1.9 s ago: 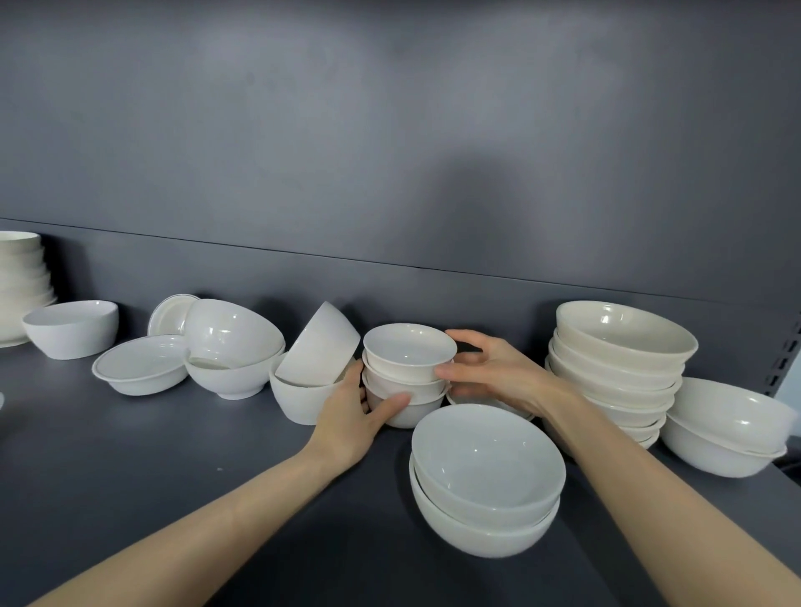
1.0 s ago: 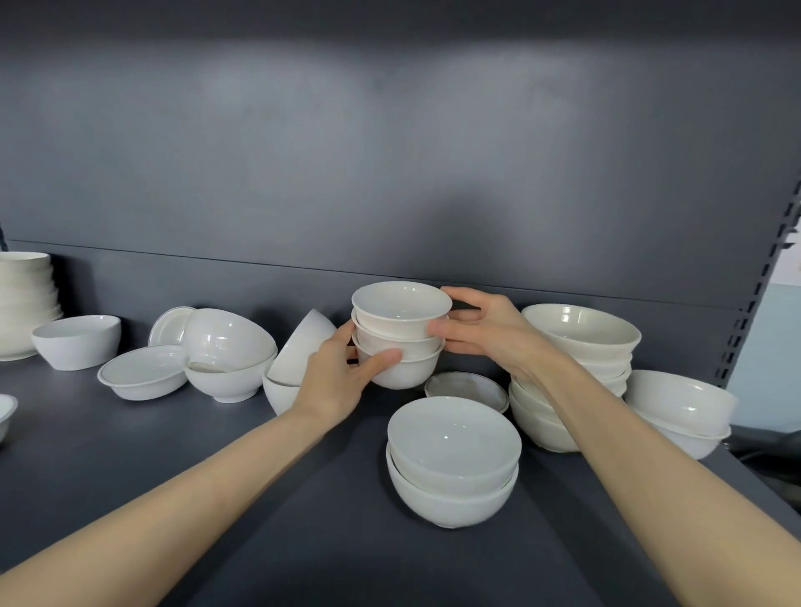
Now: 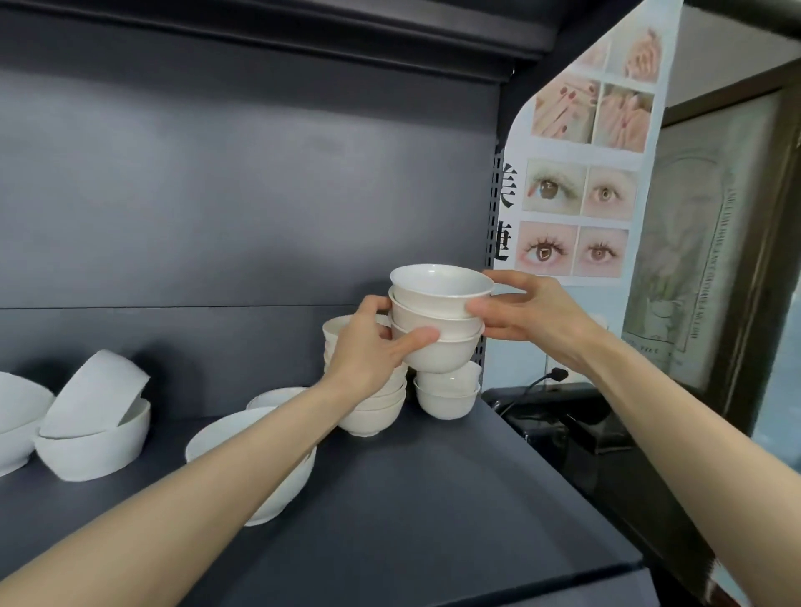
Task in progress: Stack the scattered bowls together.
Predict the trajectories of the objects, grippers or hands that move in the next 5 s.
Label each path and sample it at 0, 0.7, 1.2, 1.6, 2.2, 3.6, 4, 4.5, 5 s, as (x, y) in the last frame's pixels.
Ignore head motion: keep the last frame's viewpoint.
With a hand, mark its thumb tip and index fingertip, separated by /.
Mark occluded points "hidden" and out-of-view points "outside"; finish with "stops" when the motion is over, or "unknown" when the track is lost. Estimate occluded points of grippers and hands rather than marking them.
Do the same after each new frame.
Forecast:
stack of three small white bowls: (438, 315) (475, 317) (467, 335) (461, 345) stops
left hand: (436, 329)/(400, 304) (480, 324)/(448, 309) (473, 343)/(441, 328) (468, 357)/(439, 336) (467, 377)/(446, 343) (477, 370)/(441, 346) (476, 371)/(448, 345) (476, 373)/(444, 346) (475, 371)/(440, 350)
right hand: (469, 306)/(474, 275) (497, 309)/(491, 288) (488, 329)/(481, 308) (482, 343)/(474, 322) (480, 346)/(476, 321) (476, 349)/(473, 327) (476, 349)/(480, 332) (477, 348)/(474, 333) (480, 360)/(475, 334)

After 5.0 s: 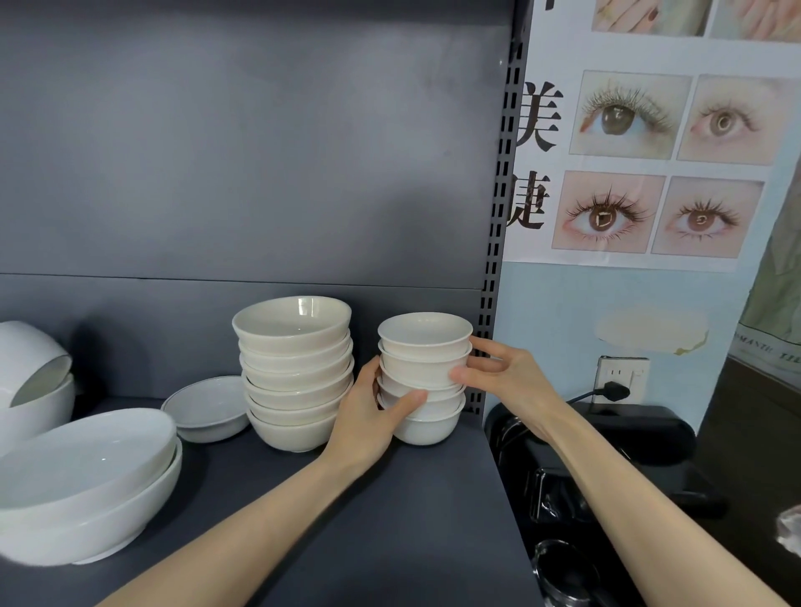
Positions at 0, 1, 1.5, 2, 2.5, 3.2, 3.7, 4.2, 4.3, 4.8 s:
left hand: (430, 391)/(402, 352) (431, 395)/(409, 362) (430, 389)/(408, 359) (431, 390)/(411, 361) (441, 372)/(404, 334) (441, 372)/(406, 331) (410, 397)/(397, 379) (248, 323)/(249, 286) (164, 313)/(173, 268) outside
right hand: (453, 373)/(459, 333) (440, 350)/(442, 322) (445, 356)/(447, 331) (446, 353)/(452, 332) (441, 338)/(456, 309) (445, 337)/(459, 312) (446, 349)/(458, 320) (350, 305)/(373, 261) (286, 301)/(317, 250) outside

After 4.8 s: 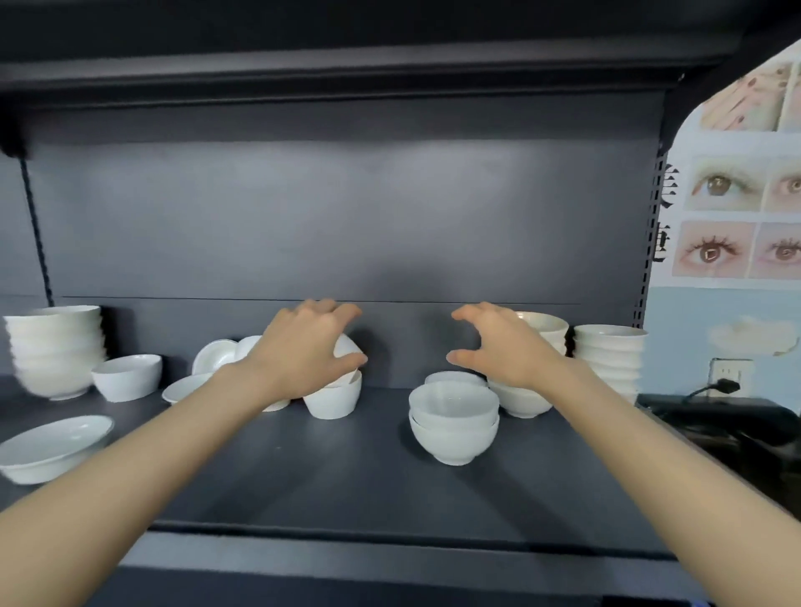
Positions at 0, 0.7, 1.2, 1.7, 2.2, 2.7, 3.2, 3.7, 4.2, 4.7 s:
pair of nested white bowls: (453, 422) (453, 422) (453, 422) (452, 420) (418, 397) (278, 328) (255, 301) (265, 311) (265, 323) (264, 327)
left hand: (367, 347)/(361, 304) (295, 422)/(290, 366) (367, 446)/(371, 393) (432, 457)/(425, 404) (408, 431)/(399, 389) (263, 355)/(255, 318) (238, 318)/(240, 292) (247, 322)/(252, 301) (245, 333)/(251, 313) (245, 337)/(253, 317)
right hand: (445, 350)/(451, 306) (393, 405)/(401, 356) (433, 424)/(465, 382) (441, 419)/(483, 378) (417, 394)/(429, 379) (268, 317)/(296, 315) (241, 288)/(255, 285) (248, 298)/(265, 299) (249, 312)/(266, 310) (243, 315)/(268, 317)

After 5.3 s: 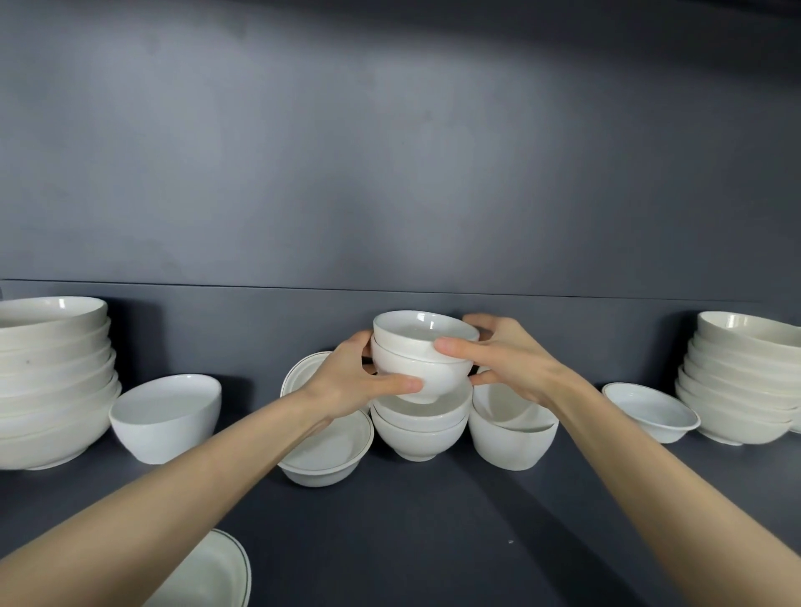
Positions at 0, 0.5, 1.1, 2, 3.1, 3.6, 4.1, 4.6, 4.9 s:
pair of nested white bowls: (424, 354) (425, 369) stops
left hand: (419, 382)/(402, 340) (425, 413)/(398, 365) (424, 429)/(396, 373) (420, 403)/(399, 351) (411, 400)/(396, 354) (410, 402)/(395, 359) (418, 403)/(400, 360) stops
right hand: (432, 346)/(442, 340) (433, 373)/(450, 360) (431, 379)/(441, 358) (431, 368)/(440, 358) (435, 356)/(462, 345) (435, 359)/(460, 342) (435, 358)/(454, 339) (435, 369)/(460, 340) (432, 372)/(458, 338)

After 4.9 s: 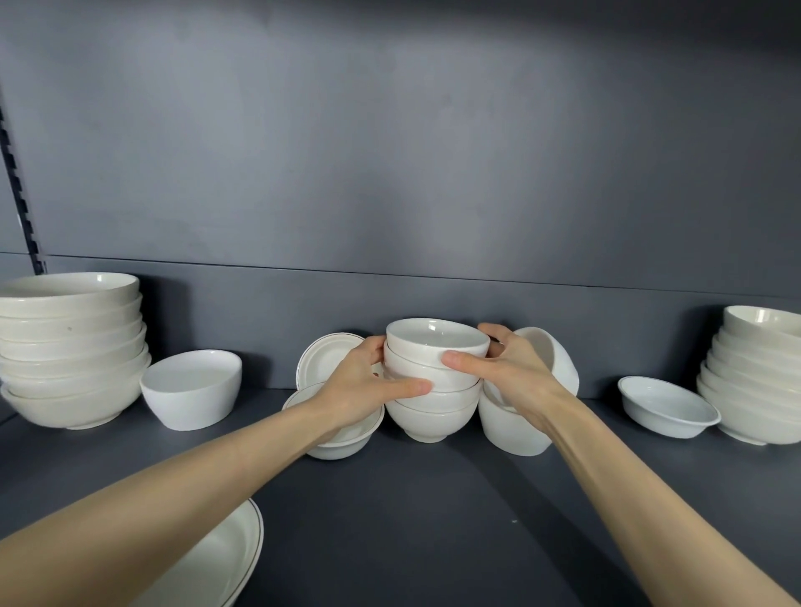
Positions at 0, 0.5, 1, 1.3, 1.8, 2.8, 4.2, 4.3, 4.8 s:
pair of nested white bowls: hidden hidden hidden hidden outside outside outside outside (302, 393)
left hand: (428, 385)/(410, 341) (428, 385)/(403, 344) (431, 390)/(408, 349) (431, 398)/(407, 358) (370, 370)/(365, 338) outside outside outside (264, 457)/(258, 361)
right hand: (442, 354)/(470, 323) (442, 360)/(464, 324) (444, 366)/(468, 331) (446, 366)/(467, 341) (444, 368)/(459, 327) outside outside outside (239, 414)/(359, 342)

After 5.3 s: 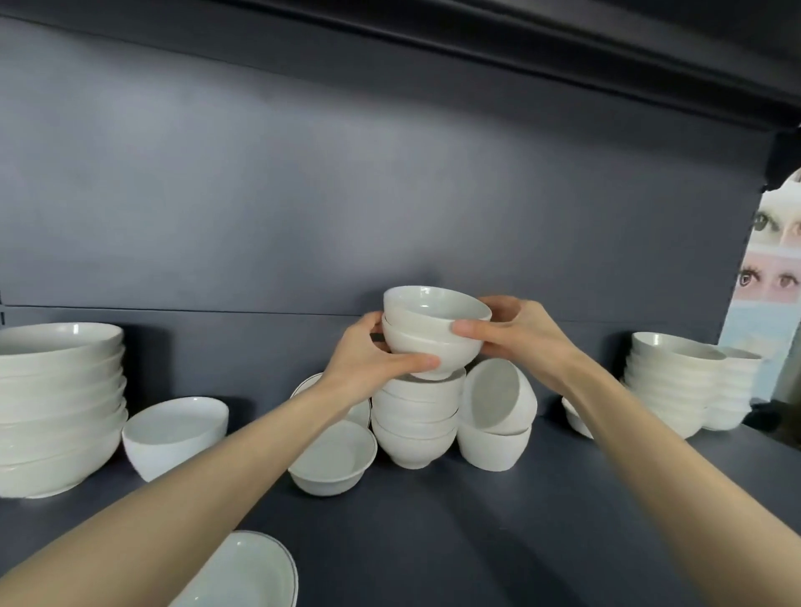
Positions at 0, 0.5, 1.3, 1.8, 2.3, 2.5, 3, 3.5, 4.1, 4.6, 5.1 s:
pair of nested white bowls: (434, 330) (426, 344) (425, 349) (428, 349) (424, 349) (427, 349) (418, 351) stops
shallow white dish with a thin rim line: (244, 573) (244, 573) (244, 573) (244, 573) (244, 573) (244, 573) (244, 573) (244, 573) (244, 573) (233, 593) (289, 526)
left hand: (436, 361)/(404, 319) (428, 374)/(405, 340) (421, 381)/(405, 351) (432, 379)/(409, 353) (417, 380)/(407, 349) (431, 381)/(408, 355) (399, 373)/(374, 358) (298, 396)/(288, 342) (115, 604)/(129, 505) outside/(174, 602) (227, 597)/(238, 528)
right hand: (451, 329)/(457, 310) (442, 347)/(443, 330) (442, 352)/(441, 338) (443, 352)/(444, 342) (438, 349)/(440, 341) (438, 350)/(439, 340) (442, 350)/(448, 329) (382, 362)/(389, 320) (259, 542)/(306, 468) outside/(273, 549) (297, 592)/(306, 511)

